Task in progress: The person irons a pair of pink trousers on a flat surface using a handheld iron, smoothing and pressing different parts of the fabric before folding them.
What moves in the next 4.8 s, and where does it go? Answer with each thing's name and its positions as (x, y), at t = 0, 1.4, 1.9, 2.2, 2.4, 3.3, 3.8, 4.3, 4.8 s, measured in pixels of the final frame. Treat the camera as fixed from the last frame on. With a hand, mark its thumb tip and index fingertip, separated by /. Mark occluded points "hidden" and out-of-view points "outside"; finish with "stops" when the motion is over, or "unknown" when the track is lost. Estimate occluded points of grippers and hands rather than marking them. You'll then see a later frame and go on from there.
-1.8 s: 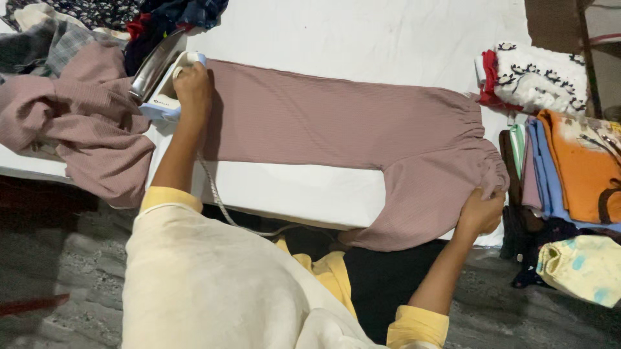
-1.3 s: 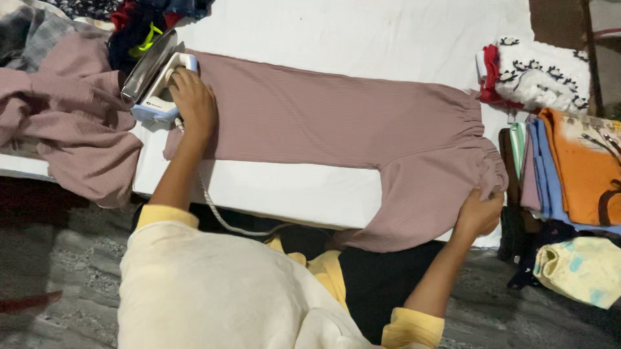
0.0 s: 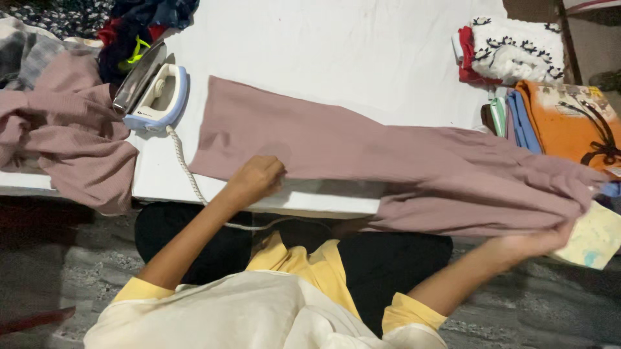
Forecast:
pink trousers with white lace trim: (398, 160) (262, 91) (321, 93) (377, 54) outside (315, 63) (312, 95) stops
left hand: (279, 181)/(279, 172) (155, 93)/(215, 64) unknown
right hand: (575, 213)/(569, 183) (298, 230)/(299, 224) (457, 226)/(456, 213) (548, 131)/(542, 127) (606, 69)/(604, 58) (470, 151)/(469, 135) (478, 162)/(477, 154) (465, 87)/(476, 74) (463, 86)/(479, 73)

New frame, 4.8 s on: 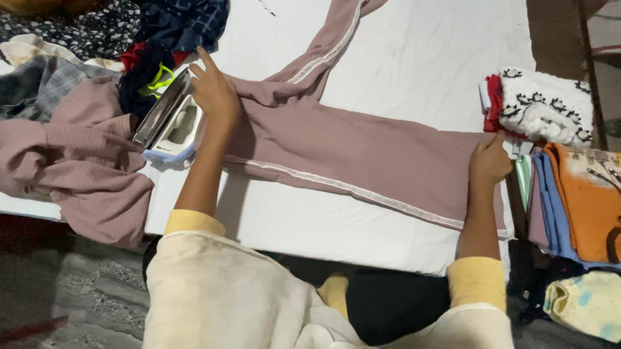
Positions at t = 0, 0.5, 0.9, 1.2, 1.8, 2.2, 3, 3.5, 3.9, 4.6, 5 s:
blue and white clothes iron: (171, 122) (171, 122) (171, 122) (171, 122) (171, 122) (171, 122) (166, 101) (190, 131) (356, 144) (324, 161) (296, 146)
pink trousers with white lace trim: (335, 143) (329, 140) (333, 144) (329, 144) (334, 140) (322, 130) stops
left hand: (225, 77)/(207, 52) (226, 152)/(205, 139) (227, 153)/(202, 158) (224, 156)/(204, 153) (220, 157)/(200, 138) (206, 150)/(183, 143) (191, 121)/(185, 123) (219, 157)/(205, 144) (373, 208)/(361, 177) (231, 115)/(214, 109) (220, 111)/(208, 107)
right hand: (487, 144)/(505, 134) (482, 155)/(510, 136) (488, 195)/(512, 201) (493, 199)/(509, 206) (480, 154)/(504, 134) (445, 148)/(463, 136) (446, 150)/(464, 136) (426, 153)/(424, 144) (358, 156)/(359, 147) (313, 159)/(338, 148) (284, 147)/(311, 135)

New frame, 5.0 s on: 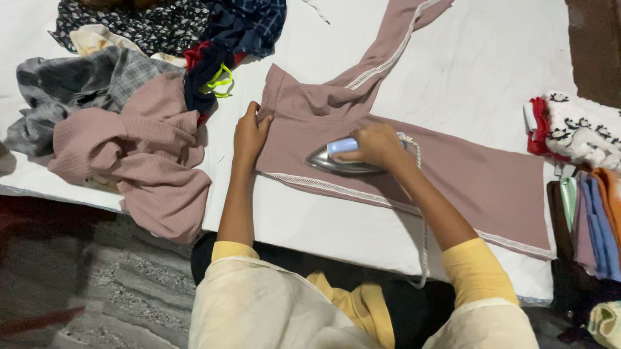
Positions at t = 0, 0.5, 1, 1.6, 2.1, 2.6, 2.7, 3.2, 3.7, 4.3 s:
blue and white clothes iron: (347, 157) (326, 136) (340, 147) (350, 170) (355, 137) (362, 166) (364, 163) (369, 156) (388, 148) (400, 179)
left hand: (272, 116)/(260, 111) (277, 121)/(255, 102) (274, 132)/(278, 116) (275, 128)/(272, 106) (274, 126)/(272, 104) (276, 125)/(273, 102) (275, 125)/(273, 103) (273, 122)/(271, 100) stops
right hand: (335, 156)/(359, 146) (308, 131)/(335, 121) (321, 140)/(348, 136) (332, 163)/(358, 153) (336, 123)/(365, 124) (347, 157)/(373, 149) (347, 153)/(374, 145) (353, 146)/(379, 139) (371, 136)/(396, 131) (386, 168)/(409, 160)

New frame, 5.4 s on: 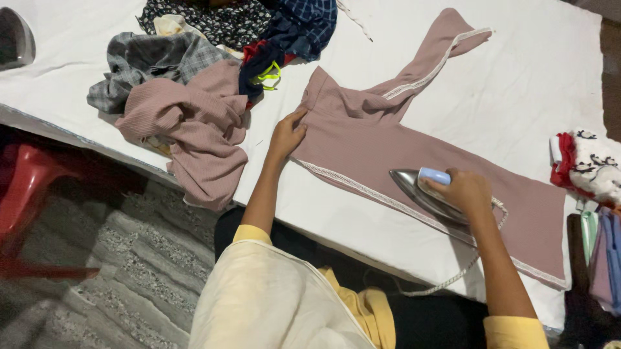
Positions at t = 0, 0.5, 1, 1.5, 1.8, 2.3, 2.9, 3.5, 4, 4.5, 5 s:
blue and white clothes iron: (435, 195) (440, 178) (436, 201) (450, 185) (444, 211) (468, 176) (461, 221) (497, 190) (490, 247) (537, 214) (515, 239)
left hand: (305, 126)/(305, 109) (304, 128)/(304, 111) (305, 127)/(304, 110) (309, 128)/(310, 114) (393, 149)/(390, 118) (414, 207)/(418, 174) (422, 205)/(417, 166) stops
right hand: (423, 181)/(447, 178) (428, 162)/(451, 169) (426, 191)/(450, 186) (439, 171)/(464, 178) (433, 202)/(457, 202) (459, 162)/(482, 170) (454, 212)/(477, 212) (491, 174)/(514, 186) (483, 236)/(504, 238) (533, 192)/(555, 208) (523, 213)/(532, 235)

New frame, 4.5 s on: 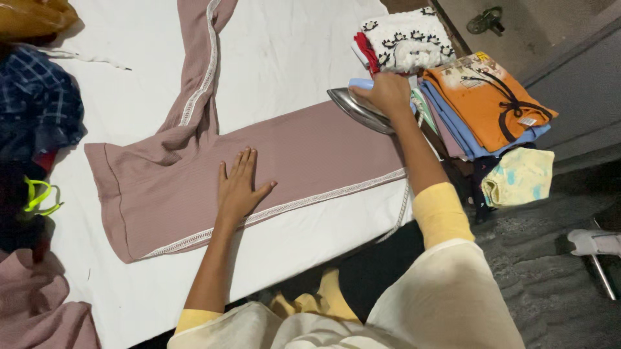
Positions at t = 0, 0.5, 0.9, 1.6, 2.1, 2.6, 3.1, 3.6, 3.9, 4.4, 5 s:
blue and white clothes iron: (367, 107) (367, 142) (381, 115) (354, 151) (380, 158) (390, 169) (391, 154) (366, 116) (359, 95) (366, 135) (369, 176)
left hand: (276, 184)/(252, 149) (273, 182)/(249, 149) (275, 182)/(251, 149) (269, 177)/(254, 153) (378, 149)/(358, 138) (409, 164)/(389, 151) (412, 146)/(395, 137) (390, 108)/(371, 100) (380, 82)/(363, 79) (388, 129)/(372, 120) (393, 175)/(375, 162)
right hand: (349, 92)/(375, 90) (355, 118)/(376, 126) (374, 85)/(391, 98) (373, 124)/(370, 122) (430, 168)/(438, 164) (429, 168)/(434, 164) (431, 170)/(435, 169) stops

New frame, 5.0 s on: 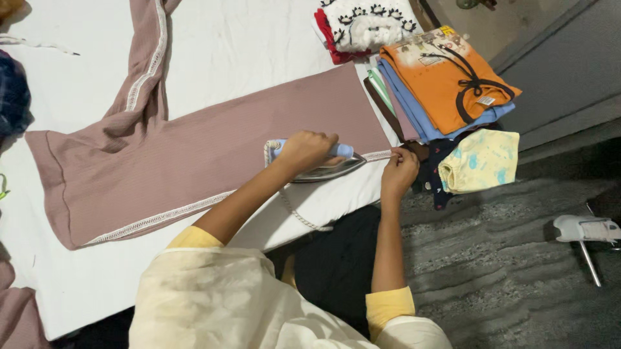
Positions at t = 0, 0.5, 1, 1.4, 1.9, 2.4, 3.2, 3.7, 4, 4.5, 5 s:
blue and white clothes iron: (314, 161) (337, 147) (274, 177) (273, 171) (317, 112) (305, 77) (331, 132) (307, 141) (301, 138) (295, 128) (289, 167)
left hand: (344, 160)/(327, 147) (364, 149)/(350, 136) (299, 176)/(283, 163) (300, 167)/(284, 157) (346, 105)/(328, 96) (332, 56)/(315, 58) (323, 99)/(330, 102) (252, 203)/(243, 181) (231, 216)/(222, 196) (225, 215)/(218, 197) (224, 211)/(218, 193)
right hand: (395, 156)/(393, 150) (396, 151)/(398, 148) (395, 152)/(397, 148) (395, 153)/(394, 150) (390, 151)/(392, 147) (390, 148)/(392, 144) (398, 145)/(396, 140) (365, 132)/(355, 121) (296, 119)/(310, 109) (271, 121)/(281, 109) (268, 176)/(276, 157)

